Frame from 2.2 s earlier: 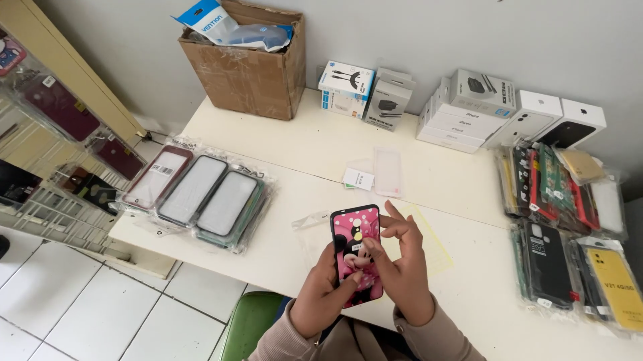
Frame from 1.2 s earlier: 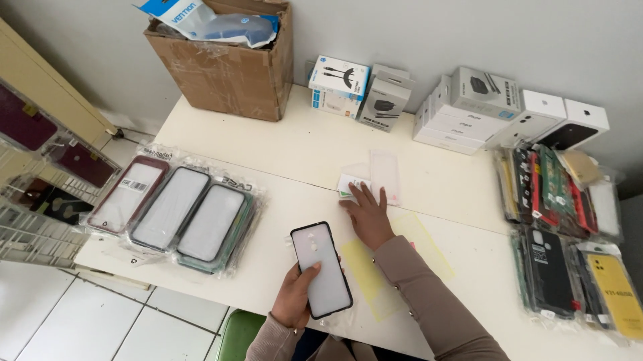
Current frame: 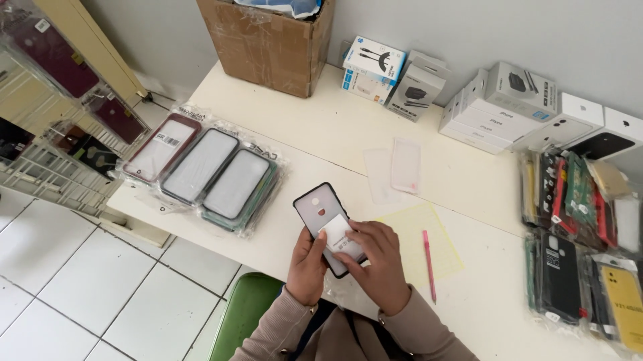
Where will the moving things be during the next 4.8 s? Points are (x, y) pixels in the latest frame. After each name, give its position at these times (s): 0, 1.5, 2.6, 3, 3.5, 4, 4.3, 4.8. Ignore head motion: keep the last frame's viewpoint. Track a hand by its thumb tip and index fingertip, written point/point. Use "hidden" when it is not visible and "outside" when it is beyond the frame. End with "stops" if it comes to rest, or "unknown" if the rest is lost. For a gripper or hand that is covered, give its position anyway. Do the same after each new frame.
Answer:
pink Minnie Mouse phone case: (330, 230) (354, 228) (342, 249) (365, 279) (362, 278) (371, 283) (376, 285) (371, 279)
small white wipe packets: (342, 239) (362, 232) (347, 260) hidden hidden hidden hidden hidden
screen protector with pink tab: (405, 165) (405, 165) (408, 178) (390, 283) (385, 285) (377, 288) (378, 290) (374, 282)
left hand: (323, 230)/(330, 218) (357, 233)/(359, 220) (341, 250)/(348, 239) (380, 296)/(366, 308) (374, 299)/(378, 296) (373, 296)/(341, 234) (375, 297)/(354, 240) (370, 289)/(346, 235)
right hand: (335, 253)/(347, 234) (382, 197)/(385, 193) (435, 202)/(438, 192) (408, 261)/(416, 264) (409, 253)/(423, 234) (401, 251)/(411, 255) (395, 248)/(406, 254) (389, 245)/(397, 225)

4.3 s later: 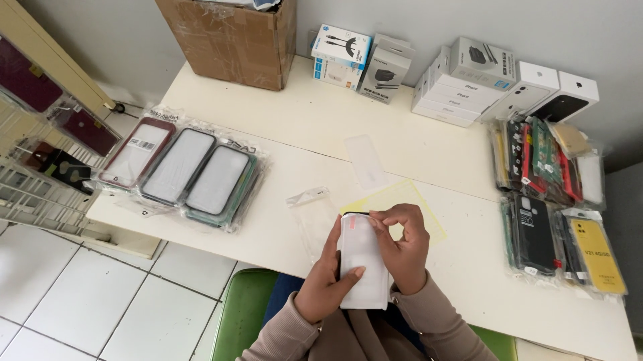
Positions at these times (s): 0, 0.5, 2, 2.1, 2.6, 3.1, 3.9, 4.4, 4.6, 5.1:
pink Minnie Mouse phone case: (362, 258) (357, 253) (328, 238) (327, 237) (320, 234) (315, 220) (327, 225) (329, 232) (330, 232) (347, 243)
screen protector with pink tab: (364, 261) (359, 255) (329, 238) (329, 237) (322, 233) (317, 227) (329, 224) (330, 231) (331, 229) hidden
white foam case insert: (365, 161) (365, 161) (365, 161) (365, 161) (365, 159) (333, 212) (398, 192) (386, 208) (392, 246) (350, 245)
left hand: (362, 269)/(337, 218) (357, 263)/(329, 215) (313, 244)/(300, 214) (312, 243)/(300, 213) (311, 234)/(299, 207) (313, 221)/(299, 194) (317, 229)/(304, 199) (314, 233)/(309, 206) (314, 232)/(311, 206) (344, 251)/(330, 214)
right hand: (375, 219)/(386, 224) (370, 219)/(376, 199) (355, 250)/(351, 245) (355, 250)/(351, 244) (360, 185)/(357, 177) (353, 224)/(364, 220) (426, 231)/(420, 211) (419, 250)/(411, 229) (429, 248)/(419, 238) (360, 224)/(366, 223)

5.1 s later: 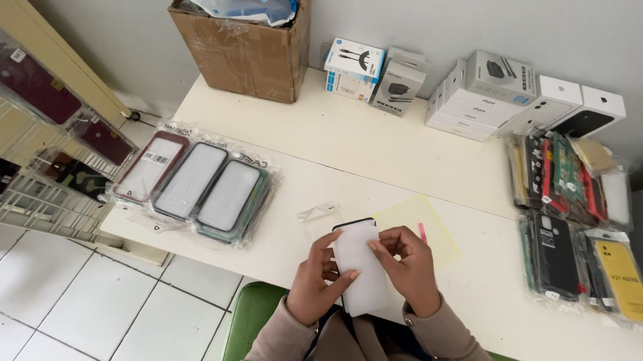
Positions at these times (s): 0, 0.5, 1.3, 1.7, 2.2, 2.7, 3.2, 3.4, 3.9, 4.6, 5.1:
pink Minnie Mouse phone case: (359, 264) (359, 264) (346, 251) (346, 252) (341, 262) (439, 265) (430, 278) (407, 279) (388, 292) (397, 281) (395, 272)
white foam case insert: (362, 268) (359, 264) (347, 248) (349, 253) (346, 267) hidden hidden hidden hidden hidden hidden
clear plastic sleeve: (321, 223) (321, 223) (321, 223) (321, 223) (321, 223) (321, 223) (334, 243) (334, 223) (335, 222) (332, 218) (333, 213)
left hand: (355, 272)/(341, 233) (351, 265)/(335, 226) (342, 267)/(305, 222) (349, 279)/(309, 232) (354, 283)/(305, 240) (336, 280)/(317, 252) (340, 269)/(342, 257) (350, 266)/(341, 242) (354, 250)/(342, 225) (343, 237)/(335, 212) (356, 251)/(349, 221)
right hand: (372, 244)/(377, 242) (369, 238)/(369, 223) (358, 248)/(356, 243) (359, 273)/(363, 255) (348, 307)/(350, 280) (451, 292)/(465, 280) (441, 308)/(451, 279) (422, 302)/(426, 277) (407, 304)/(401, 279) (416, 291)/(408, 267) (417, 286)/(412, 261)

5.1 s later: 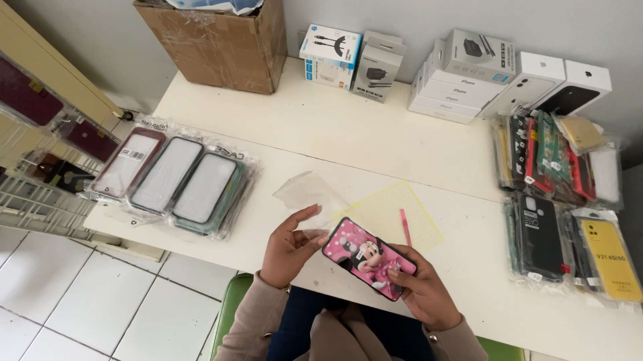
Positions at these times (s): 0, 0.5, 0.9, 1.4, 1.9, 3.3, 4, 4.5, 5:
pink Minnie Mouse phone case: (369, 259) (371, 256) (370, 253) (366, 272) (367, 256) (342, 230) (335, 235) (333, 234) (328, 235)
clear plastic sleeve: (314, 203) (309, 204) (305, 210) (319, 217) (303, 212) (343, 225) (342, 231) (342, 233) (341, 237)
left hand: (325, 239)/(318, 208) (320, 235)/(314, 209) (328, 241)/(315, 211) (331, 243)/(332, 224) (337, 247)/(328, 217) (356, 263)/(350, 233) (326, 267)/(304, 236) (322, 276)/(319, 254) (319, 275)/(320, 262)
right hand: (389, 272)/(386, 247) (390, 269)/(389, 244) (388, 268)/(387, 244) (386, 282)/(381, 256) (386, 269)/(384, 245) (367, 271)/(383, 262) (326, 269)/(327, 255) (337, 268)/(342, 266) (340, 271)/(341, 275)

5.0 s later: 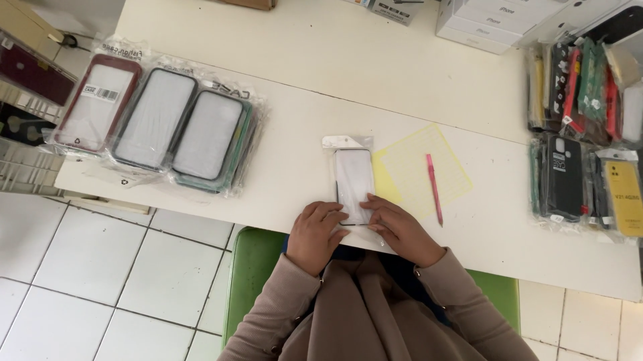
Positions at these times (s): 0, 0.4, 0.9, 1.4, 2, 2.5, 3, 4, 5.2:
pink Minnie Mouse phone case: (355, 187) (355, 187) (357, 188) (358, 186) (357, 188) (382, 194) (363, 209) (354, 211) (83, 103)
white foam case insert: (355, 187) (355, 187) (357, 188) (358, 184) (357, 188) hidden hidden (355, 211) (83, 103)
clear plastic sleeve: (354, 185) (354, 185) (356, 183) (357, 180) (356, 183) (375, 191) (359, 204) (355, 205) (82, 98)
left hand: (346, 230)/(346, 215) (340, 228)/(336, 228) (342, 210)/(331, 220) (339, 203)/(331, 219) (335, 204)/(329, 224) (332, 204)/(337, 204) (339, 207)/(327, 181) (339, 241)/(345, 200) (87, 133)/(38, 123)
right hand: (371, 225)/(372, 229) (363, 251)/(366, 221) (369, 213)/(377, 219) (367, 206)/(346, 205) (371, 230)/(366, 213) (399, 206)/(407, 203) (392, 220)/(398, 200) (383, 192)/(417, 151) (119, 78)/(109, 57)

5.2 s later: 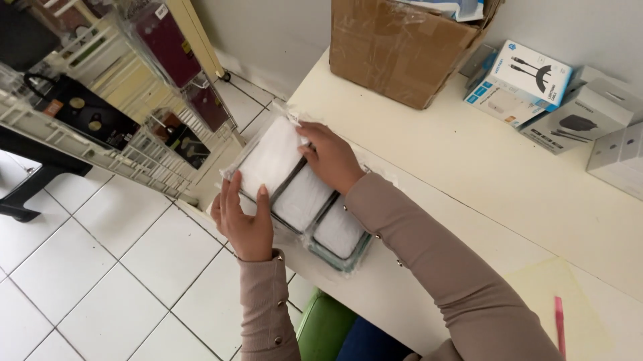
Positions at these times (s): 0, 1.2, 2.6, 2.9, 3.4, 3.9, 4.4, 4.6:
left hand: (264, 186)/(238, 171) (500, 352)/(509, 346) outside outside outside outside outside outside
right hand: (301, 146)/(298, 128) (541, 338)/(543, 332) outside outside outside outside outside outside

